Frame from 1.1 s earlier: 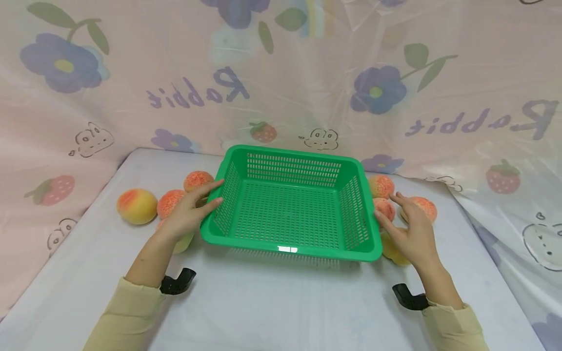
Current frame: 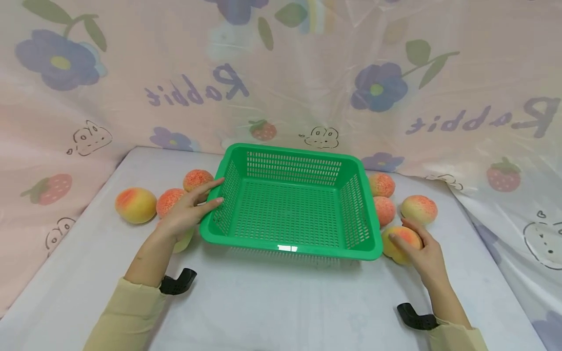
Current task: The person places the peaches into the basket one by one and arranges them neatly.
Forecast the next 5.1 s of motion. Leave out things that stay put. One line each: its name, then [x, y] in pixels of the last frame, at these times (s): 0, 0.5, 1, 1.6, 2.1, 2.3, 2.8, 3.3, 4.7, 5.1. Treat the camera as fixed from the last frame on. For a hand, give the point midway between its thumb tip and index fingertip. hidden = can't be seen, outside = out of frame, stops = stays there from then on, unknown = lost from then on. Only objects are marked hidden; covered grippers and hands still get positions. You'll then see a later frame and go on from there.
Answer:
yellow peach with red blush: [401, 245] [401, 245] [405, 240] [409, 227] [409, 211] [403, 203] [382, 184] [359, 173] [287, 163] [272, 168]
right hand: [402, 226] [405, 234] [409, 228] [413, 216] [412, 199] [406, 191] [385, 173] [357, 160] [285, 153] [272, 160]

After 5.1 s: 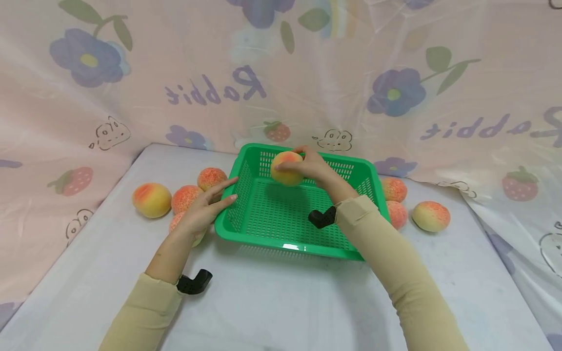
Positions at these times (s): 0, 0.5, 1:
yellow peach with red blush: [287, 169] [272, 176] [264, 183]
right hand: [286, 160] [271, 167] [261, 174]

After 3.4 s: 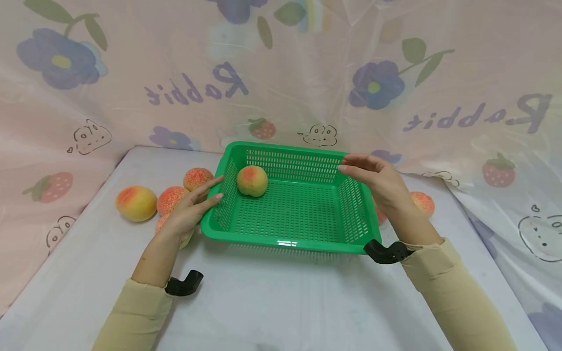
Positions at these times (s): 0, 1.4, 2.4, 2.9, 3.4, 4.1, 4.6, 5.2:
pink peach: [378, 211] [378, 211] [378, 211] [380, 207] [386, 206] [392, 184] [379, 169] [346, 158]
right hand: [344, 164] [388, 186] [386, 195] [387, 196] [393, 193] [398, 170] [388, 154] [353, 143]

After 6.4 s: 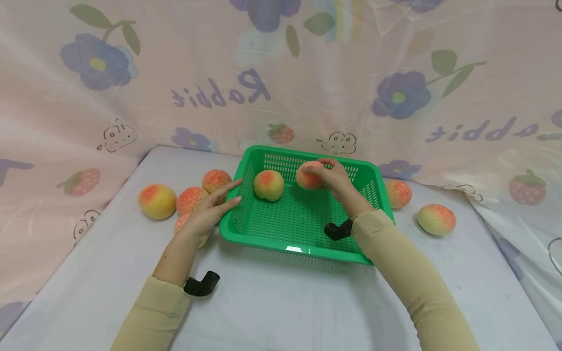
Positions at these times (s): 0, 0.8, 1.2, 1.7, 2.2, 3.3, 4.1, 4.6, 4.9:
pink peach: [311, 175] [298, 187] stops
right hand: [315, 164] [300, 176] [303, 172] [314, 162] [339, 157] [390, 161] [404, 169] [408, 173] [407, 176]

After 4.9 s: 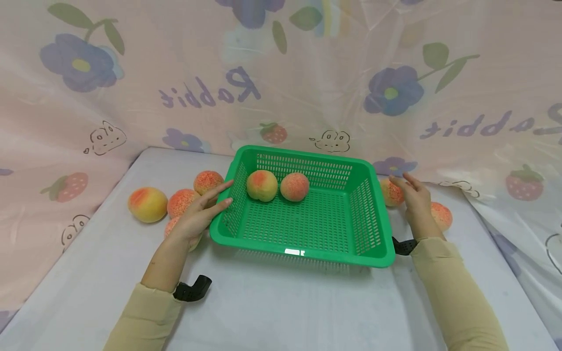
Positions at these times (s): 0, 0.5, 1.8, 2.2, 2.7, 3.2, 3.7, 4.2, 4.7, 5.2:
red-speckled peach: [393, 192] [395, 192] [401, 185] [405, 177] [397, 166] [373, 165] [350, 167] [334, 175] [323, 186] [321, 189]
right hand: [402, 174] [398, 178] [406, 174] [409, 165] [400, 153] [376, 152] [353, 156] [335, 167] [325, 178] [321, 180]

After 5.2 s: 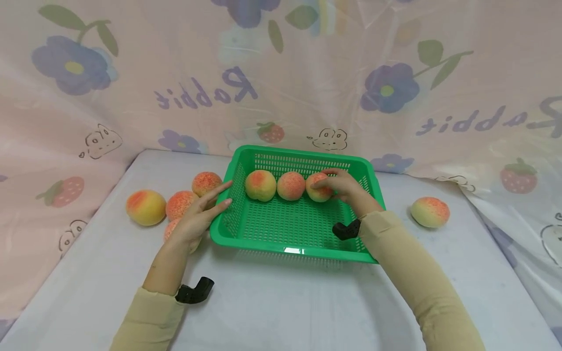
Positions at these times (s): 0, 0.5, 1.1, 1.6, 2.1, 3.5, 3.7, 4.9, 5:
right hand: [319, 179] [320, 176] [333, 166] [355, 162] [372, 162] [423, 176] [434, 175] [445, 191] [443, 193]

